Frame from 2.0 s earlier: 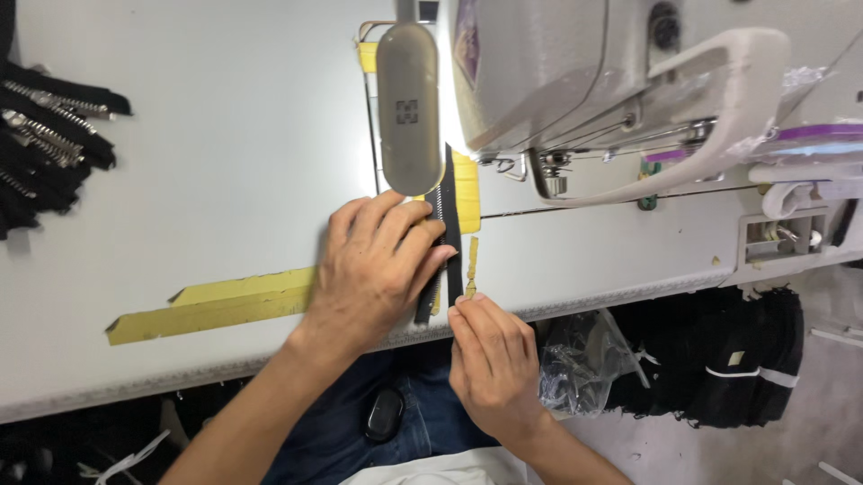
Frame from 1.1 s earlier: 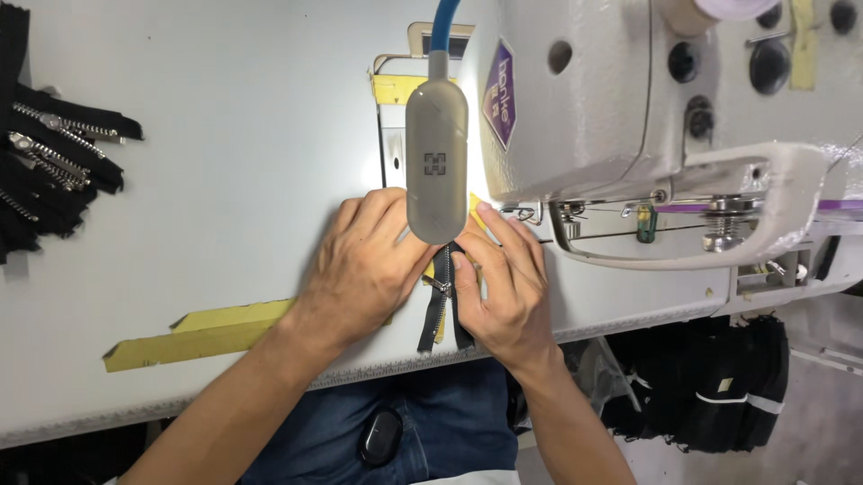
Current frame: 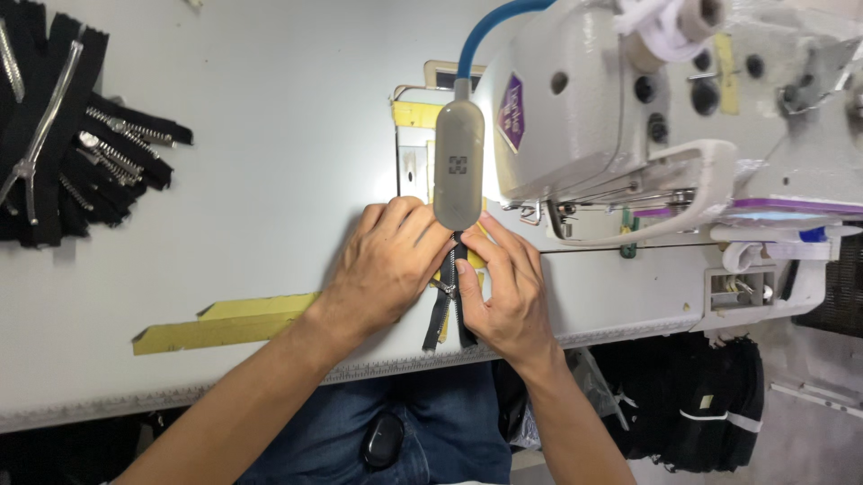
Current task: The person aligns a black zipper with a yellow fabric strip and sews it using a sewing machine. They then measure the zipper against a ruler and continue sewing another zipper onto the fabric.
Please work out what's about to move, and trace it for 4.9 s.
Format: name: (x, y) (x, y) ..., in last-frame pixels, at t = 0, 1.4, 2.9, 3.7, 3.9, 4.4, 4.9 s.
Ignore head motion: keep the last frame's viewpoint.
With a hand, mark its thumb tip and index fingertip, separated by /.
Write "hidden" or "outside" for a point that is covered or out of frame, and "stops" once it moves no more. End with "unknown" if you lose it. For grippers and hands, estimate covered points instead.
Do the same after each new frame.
left hand: (454, 241)/(446, 237) (450, 232)/(439, 226) (436, 233)/(451, 213) (439, 216)/(438, 225) (440, 220)/(441, 207) (409, 169)/(418, 174) (395, 170)/(399, 195)
right hand: (459, 259)/(466, 237) (464, 251)/(462, 230) (472, 259)/(459, 246) (466, 242)/(463, 236) stops

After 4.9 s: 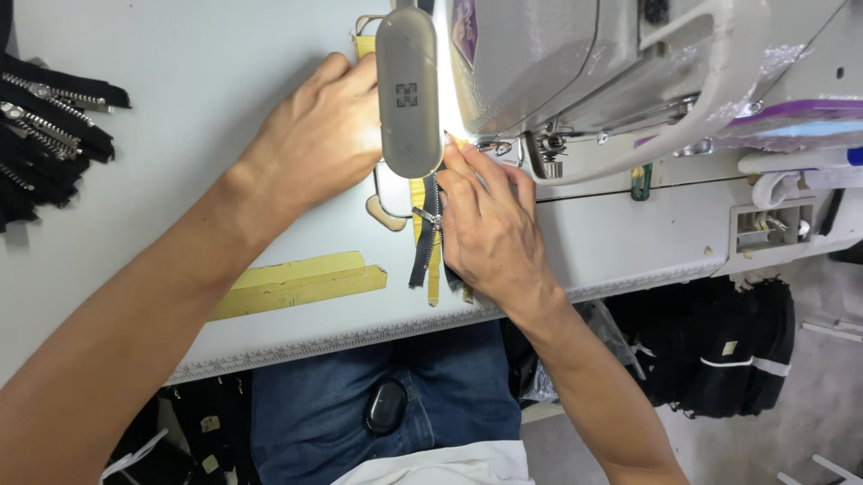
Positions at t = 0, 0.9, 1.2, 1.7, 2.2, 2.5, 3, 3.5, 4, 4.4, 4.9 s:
black zipper with silver teeth: (431, 193) (438, 178) (438, 177) (437, 186) (444, 179) (442, 185) (445, 180) (439, 180) (440, 171) (435, 190) (432, 200)
left hand: (364, 115)/(369, 143) (417, 155)/(403, 153) (395, 154)/(410, 157) (406, 151)/(402, 155) (434, 190)/(430, 166) (433, 185)/(408, 191) (434, 186)/(441, 164) (427, 185)/(411, 170) (434, 179)/(432, 162) (431, 173)/(422, 175) (403, 166)/(404, 177)
right hand: (450, 194)/(441, 181) (452, 192)/(447, 173) (451, 187)/(447, 173) (458, 183)/(438, 165) (473, 202)/(468, 164) (450, 217)/(452, 181) (468, 220)/(461, 182) (447, 220)/(439, 186) (460, 221)/(441, 188) (456, 214)/(441, 184) (454, 187)/(429, 168)

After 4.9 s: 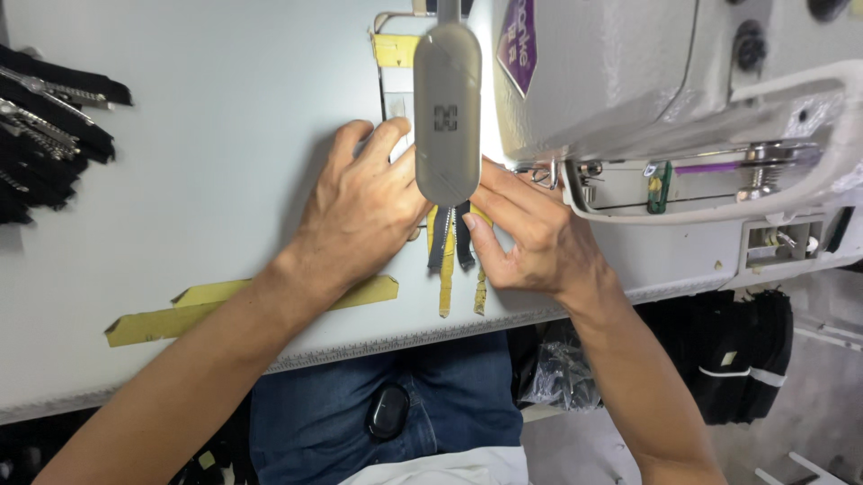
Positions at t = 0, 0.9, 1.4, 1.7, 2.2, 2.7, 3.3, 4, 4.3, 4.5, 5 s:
black zipper with silver teeth: (452, 216) (447, 202) (454, 205) (447, 202) (455, 179) (450, 199) (448, 199) (455, 179) (456, 175) (453, 188) (444, 204)
left hand: (423, 178)/(422, 189) (432, 172)/(431, 152) (433, 185)/(431, 176) (432, 180)/(430, 174) (430, 179)/(430, 174) (429, 182)/(431, 174) (433, 182)/(436, 173) (444, 174)/(424, 168) (447, 173)/(427, 169) (450, 176)/(434, 170) (437, 173)/(434, 160)
right hand: (476, 205)/(451, 183) (471, 200)/(465, 162) (484, 205)/(485, 163) (466, 200)/(464, 161) (470, 207)/(464, 172) (470, 202)/(465, 170) (465, 205)/(460, 168) (477, 206)/(458, 162) (472, 205)/(464, 163) (466, 201)/(463, 159) (465, 198)/(461, 154)

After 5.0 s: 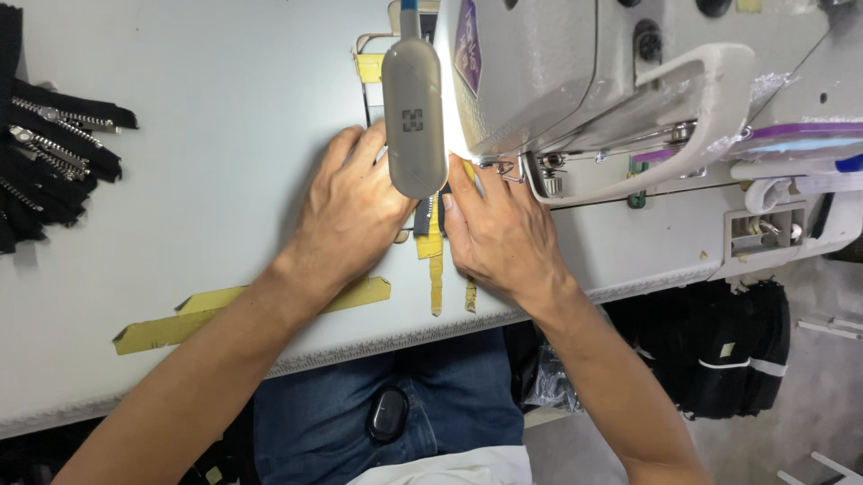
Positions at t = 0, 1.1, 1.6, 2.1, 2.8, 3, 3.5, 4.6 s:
black zipper with silver teeth: (430, 206) (429, 160) (430, 150) (448, 167) (449, 164) (450, 172) (447, 188) (442, 173)
right hand: (449, 199)/(443, 158) (446, 234)/(439, 191) (445, 233)/(445, 186) (447, 247)/(446, 229) (473, 252)/(451, 231) (469, 241)/(455, 207) (475, 228)/(457, 193) (477, 197)/(460, 184)

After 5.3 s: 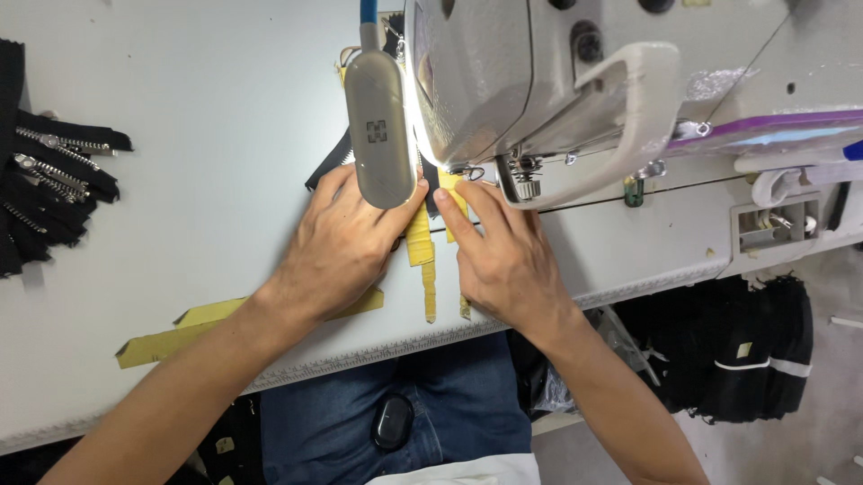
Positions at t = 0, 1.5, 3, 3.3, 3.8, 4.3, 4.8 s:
black zipper with silver teeth: (426, 164) (350, 129) (347, 123) (346, 100) (352, 85) (350, 94) (343, 80)
left hand: (393, 206)/(420, 187) (376, 188)/(385, 203) (404, 199)/(420, 189) (393, 198)/(402, 192) (380, 195)/(400, 196) (384, 196)/(408, 194) (387, 196)/(402, 180)
right hand: (468, 224)/(433, 194) (468, 227)/(423, 201) (474, 219)/(428, 196) (473, 214)/(427, 195) (465, 207)/(434, 186) (453, 211)/(429, 192) (454, 203)/(433, 191)

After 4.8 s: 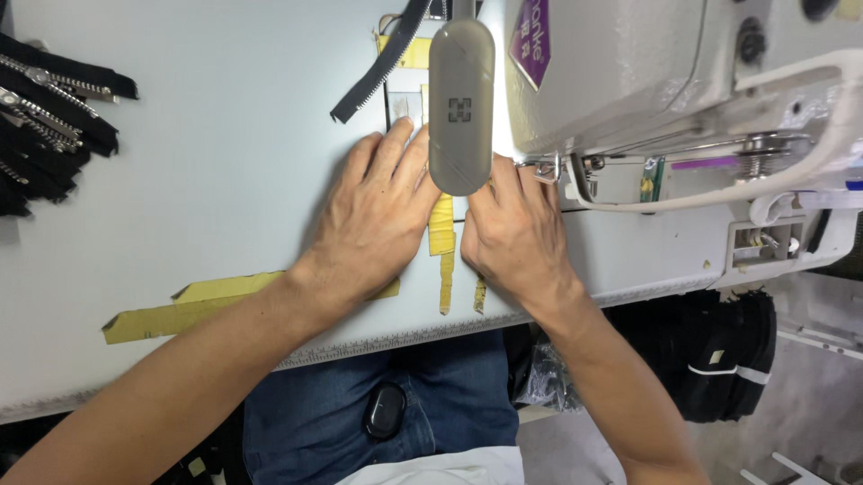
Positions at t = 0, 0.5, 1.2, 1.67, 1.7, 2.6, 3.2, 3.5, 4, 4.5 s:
black zipper with silver teeth: (392, 51) (398, 50) (388, 49) (409, 20) (406, 15) (275, 107) (264, 105) (288, 194) (320, 219) (341, 307)
left hand: (423, 181)/(439, 166) (419, 173)/(435, 169) (414, 171)/(434, 147) (400, 117)/(429, 83) (407, 107)/(433, 72) (189, 305)/(206, 275) (328, 349)/(331, 313) (305, 339)/(312, 280) (300, 352)/(307, 314) (284, 385)/(282, 364)
right hand: (489, 195)/(468, 181) (494, 200)/(471, 188) (491, 204)/(474, 193) (507, 196)/(481, 154) (507, 196)/(485, 159) (476, 205)/(454, 196) (360, 237)/(348, 224) (354, 312)/(344, 308) (382, 335)/(368, 325) (349, 265)/(367, 278)

